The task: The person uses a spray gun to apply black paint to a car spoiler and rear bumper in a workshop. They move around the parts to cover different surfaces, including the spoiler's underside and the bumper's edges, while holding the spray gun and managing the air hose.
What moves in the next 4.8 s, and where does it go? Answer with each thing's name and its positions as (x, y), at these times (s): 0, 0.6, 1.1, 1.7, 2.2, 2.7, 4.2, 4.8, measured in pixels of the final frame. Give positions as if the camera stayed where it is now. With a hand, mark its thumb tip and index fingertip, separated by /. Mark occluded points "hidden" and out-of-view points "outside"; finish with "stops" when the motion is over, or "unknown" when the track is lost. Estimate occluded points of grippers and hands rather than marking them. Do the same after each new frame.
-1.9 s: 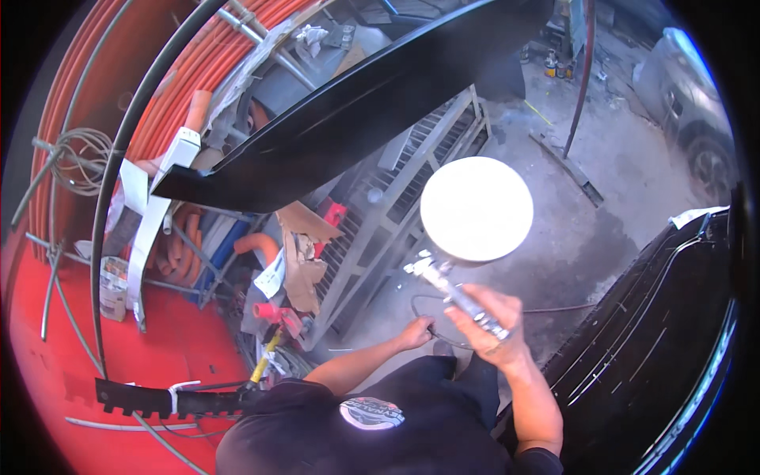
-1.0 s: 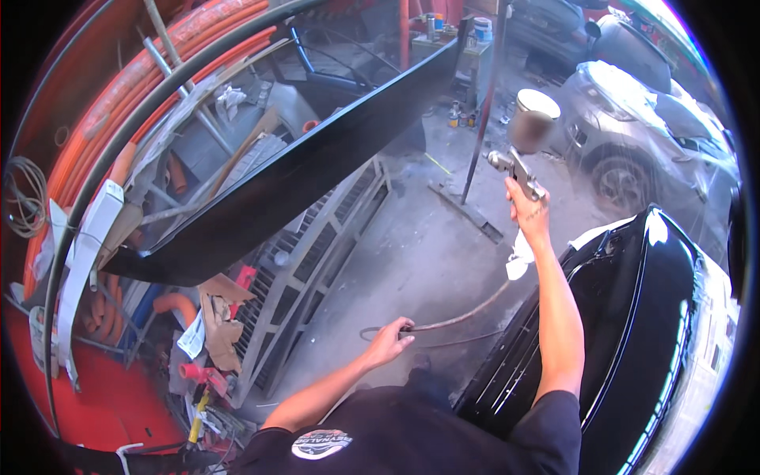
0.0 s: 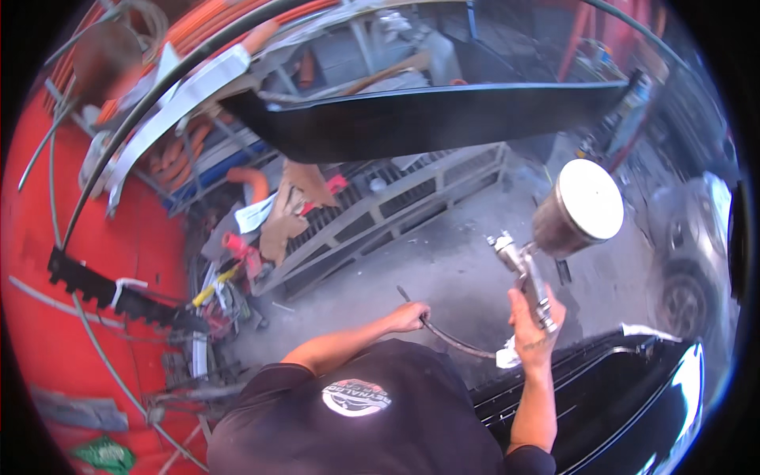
metal spray gun with paint cup: (526, 267) (436, 255) (636, 184) (658, 158) (488, 202) (283, 182) (628, 174) (278, 263)
white round paint cup lid: (590, 198) (461, 143) (669, 125) (693, 108) (540, 40) outside (672, 96) (308, 135)
dark air hose: (454, 342) (427, 328) (528, 312) (534, 297) (451, 338) (401, 319) (499, 332) (350, 321)
left hand: (420, 326)/(424, 318) (407, 323)/(409, 315) (474, 312)/(480, 299) (479, 302)/(485, 287) (415, 330)/(416, 321) (383, 325)/(384, 317) (451, 329)/(454, 319) (339, 325)/(339, 318)
right hand: (507, 293)/(515, 288) (425, 282)/(435, 257) (626, 193)/(622, 207) (644, 164)/(641, 175) (457, 232)/(469, 234) (276, 227)/(288, 198) (617, 193)/(610, 211) (256, 291)/(270, 262)

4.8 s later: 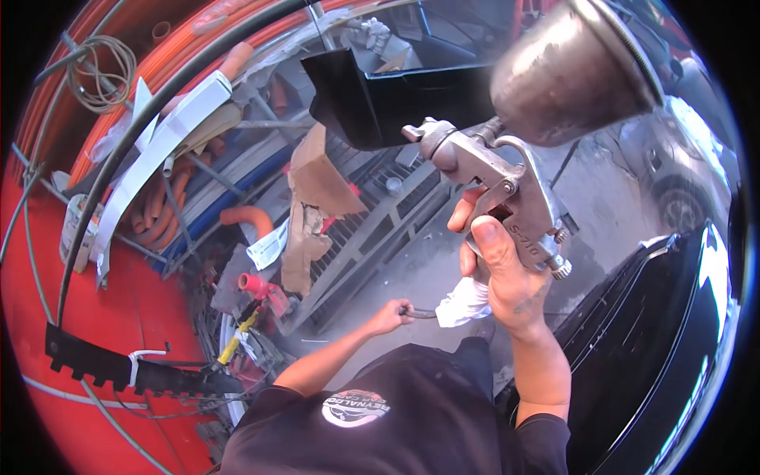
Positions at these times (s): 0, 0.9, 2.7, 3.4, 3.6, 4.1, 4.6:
metal spray gun with paint cup: (499, 178) (486, 207) (210, 235) (480, 257) (549, 231) (477, 240) (567, 182)
white round paint cup lid: (623, 47) (664, 94) (107, 101) (546, 220) (609, 225) (507, 208) (610, 184)
dark air hose: (423, 313) (400, 338) (402, 358) (392, 319) (414, 291) (396, 299) (465, 240)
left hand: (413, 322)/(410, 315) (397, 344)/(394, 338) (374, 359)/(383, 353) (360, 301)/(365, 296) (375, 287)/(378, 282) (377, 267)/(383, 262) (429, 237)/(431, 232)
right hand: (476, 221)/(467, 192) (436, 258)/(419, 253) (212, 254)/(219, 247) (461, 261)/(456, 270) (529, 233)/(521, 237) (471, 249)/(476, 241) (555, 184)/(551, 183)

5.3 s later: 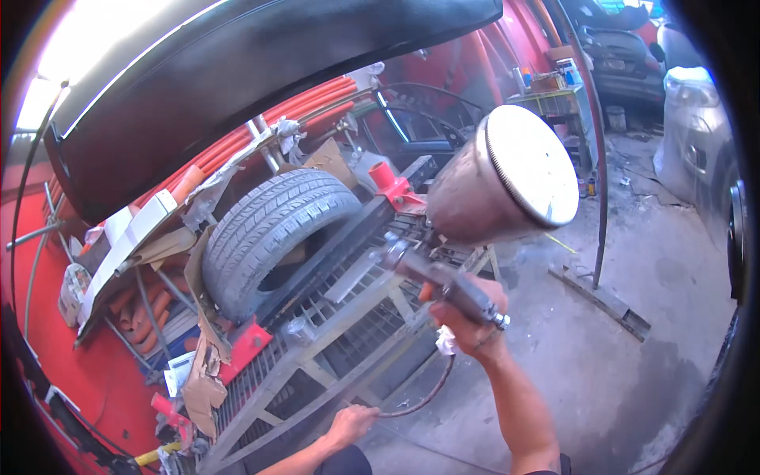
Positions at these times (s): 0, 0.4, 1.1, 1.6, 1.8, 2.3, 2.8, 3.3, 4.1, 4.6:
metal spray gun with paint cup: (442, 279) (567, 160) (561, 157) (343, 299) (239, 335) (325, 300) (615, 81) hidden outside hidden
white round paint cup lid: (531, 164) (627, 102) (631, 119) (481, 198) (266, 198) (412, 174) (633, 21) hidden hidden hidden
dark air hose: (425, 400) (470, 354) (451, 341) (376, 408) (346, 417) (374, 403) (525, 353) (545, 284) (561, 346) (605, 239)
left hand: (372, 418)/(377, 411) (408, 400)/(411, 394) (401, 390)/(399, 380) (347, 435)/(346, 429) (333, 441)/(331, 434) (345, 431)/(347, 424) (431, 377)/(440, 370) (427, 313)/(439, 297) (472, 327)/(479, 316) (568, 247)/(564, 241)
right hand: (435, 298)/(434, 282) (554, 179)/(548, 177) (542, 174)/(533, 174) (337, 341)/(343, 317) (238, 359)/(237, 333) (311, 328)/(318, 304) (606, 89)/(603, 110) unknown

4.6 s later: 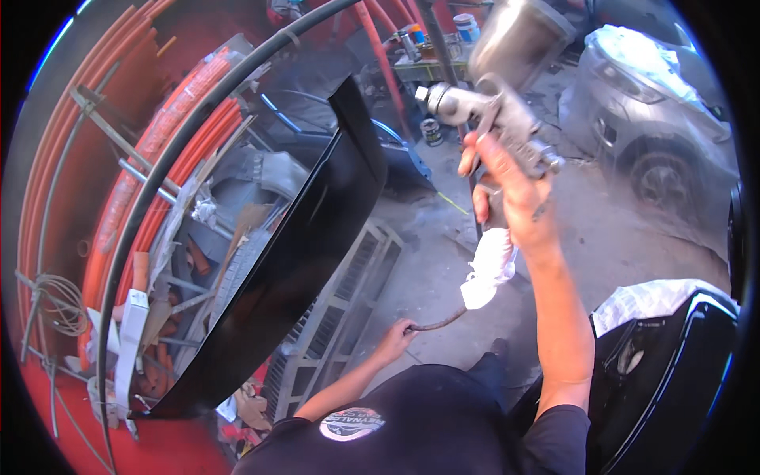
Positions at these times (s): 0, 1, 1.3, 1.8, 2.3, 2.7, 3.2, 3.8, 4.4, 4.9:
metal spray gun with paint cup: (496, 115) (492, 111) (487, 125) (488, 97) (490, 165) (489, 192) (504, 144) (488, 157) (498, 177) (555, 197)
white round paint cup lid: (549, 9) (484, 39) (472, 63) (458, 30) (442, 128) (444, 167) (515, 76) (490, 108) (456, 158) (555, 153)
dark air hose: (439, 323) (476, 304) (487, 308) (490, 267) (484, 281) (484, 281) (505, 265) (504, 237) (519, 187) (541, 269)
left hand: (415, 333)/(415, 327) (437, 304)/(435, 298) (445, 305)/(445, 299) (458, 278)/(452, 275) (460, 296)/(453, 294) (469, 293)/(464, 290) (466, 288)/(466, 283) (483, 257)/(475, 254) (497, 194)/(483, 202) (570, 151)/(548, 155)
right hand: (486, 142)/(471, 147) (492, 121)/(487, 133) (487, 135)/(489, 151) (497, 111)/(493, 116) (503, 174)/(493, 160) (503, 195)/(488, 186) (511, 160)/(502, 148) (501, 171)/(486, 158) (510, 177)/(496, 177) (560, 198)/(548, 202)

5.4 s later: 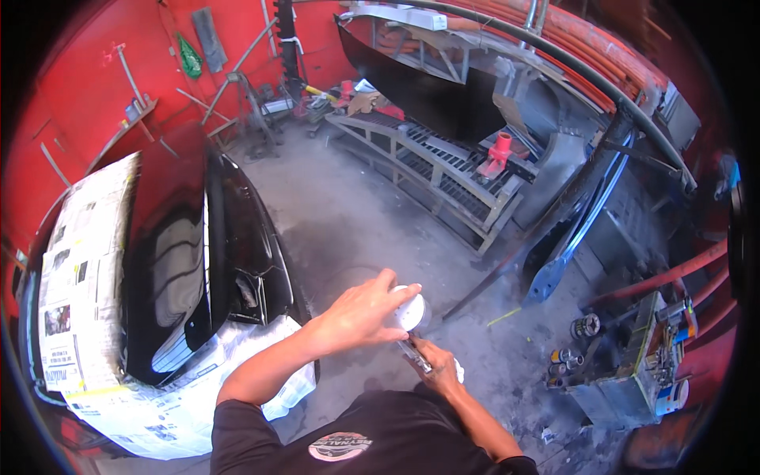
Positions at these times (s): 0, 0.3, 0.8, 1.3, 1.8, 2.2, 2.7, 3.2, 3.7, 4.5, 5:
metal spray gun with paint cup: (410, 349) (419, 359) (458, 380) (473, 386) (461, 387) (473, 384) (478, 381) (481, 377) (485, 381) (476, 365) (473, 366)
white round paint cup lid: (406, 309) (422, 327) (484, 351) (507, 364) (494, 367) (505, 361) (512, 358) (515, 354) (515, 359) (484, 326) (486, 327)
dark air hose: (356, 271) (384, 280) (433, 294) (446, 308) (467, 315) (466, 317) (462, 314) (438, 312) (434, 321) (427, 335) (411, 324)
left hand: (400, 334)/(417, 285) (418, 350)/(432, 305) (480, 377)/(485, 328) (511, 394)/(504, 337) (491, 388)/(499, 345) (503, 384)/(509, 342) (512, 383)/(518, 345) (513, 379)/(522, 343) (514, 382)/(516, 346) (421, 363)/(414, 346) (378, 400)/(378, 396)
right hand: (409, 358)/(412, 338) (418, 369)/(420, 349) (456, 385)/(456, 367) (470, 391)/(472, 373) (462, 396)/(462, 378) (473, 394)/(473, 375) (477, 391)/(479, 372) (479, 389)/(481, 369) (482, 391)/(485, 372) (473, 382)/(477, 362) (469, 383)/(473, 363)

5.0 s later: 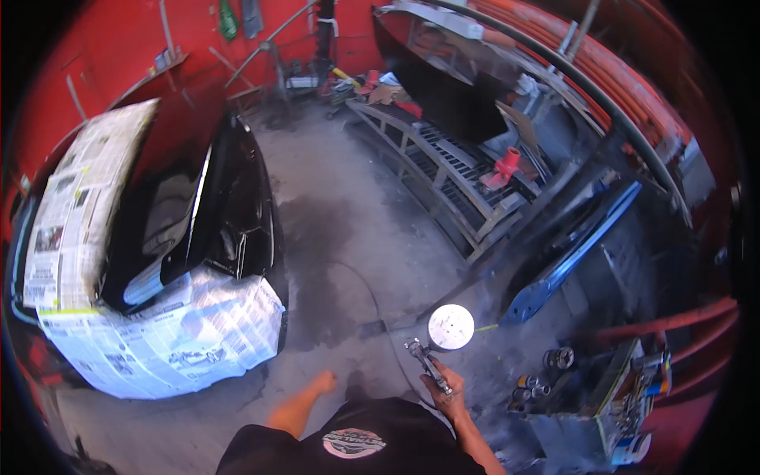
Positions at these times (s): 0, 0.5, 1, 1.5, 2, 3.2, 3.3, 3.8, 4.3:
metal spray gun with paint cup: (430, 362) (460, 355) (554, 305) (570, 229) (573, 167) (498, 172) (494, 168) (493, 171) (492, 186)
white round paint cup lid: (451, 327) (467, 313) (573, 263) (597, 186) (597, 112) (516, 139) (514, 140) (508, 135) (504, 151)
dark air hose: (378, 306) (438, 296) (542, 289) (567, 311) (587, 258) (516, 254) (507, 252) (516, 241) (519, 245)
left hand: (336, 382)/(337, 378) (341, 366)/(342, 361) (386, 386)/(384, 382) (376, 383)/(372, 379) (412, 372)/(406, 369) (439, 403)/(429, 401) (433, 410)/(424, 408) (429, 408)/(420, 408) (425, 418)/(416, 416)
right hand: (422, 379)/(431, 359) (456, 369)/(464, 352) (553, 319)/(552, 304) (567, 238)/(559, 233) (578, 181)/(563, 176) (498, 177)/(490, 183) (493, 172)/(487, 178) (494, 178)/(487, 185) (492, 193)/(487, 196)

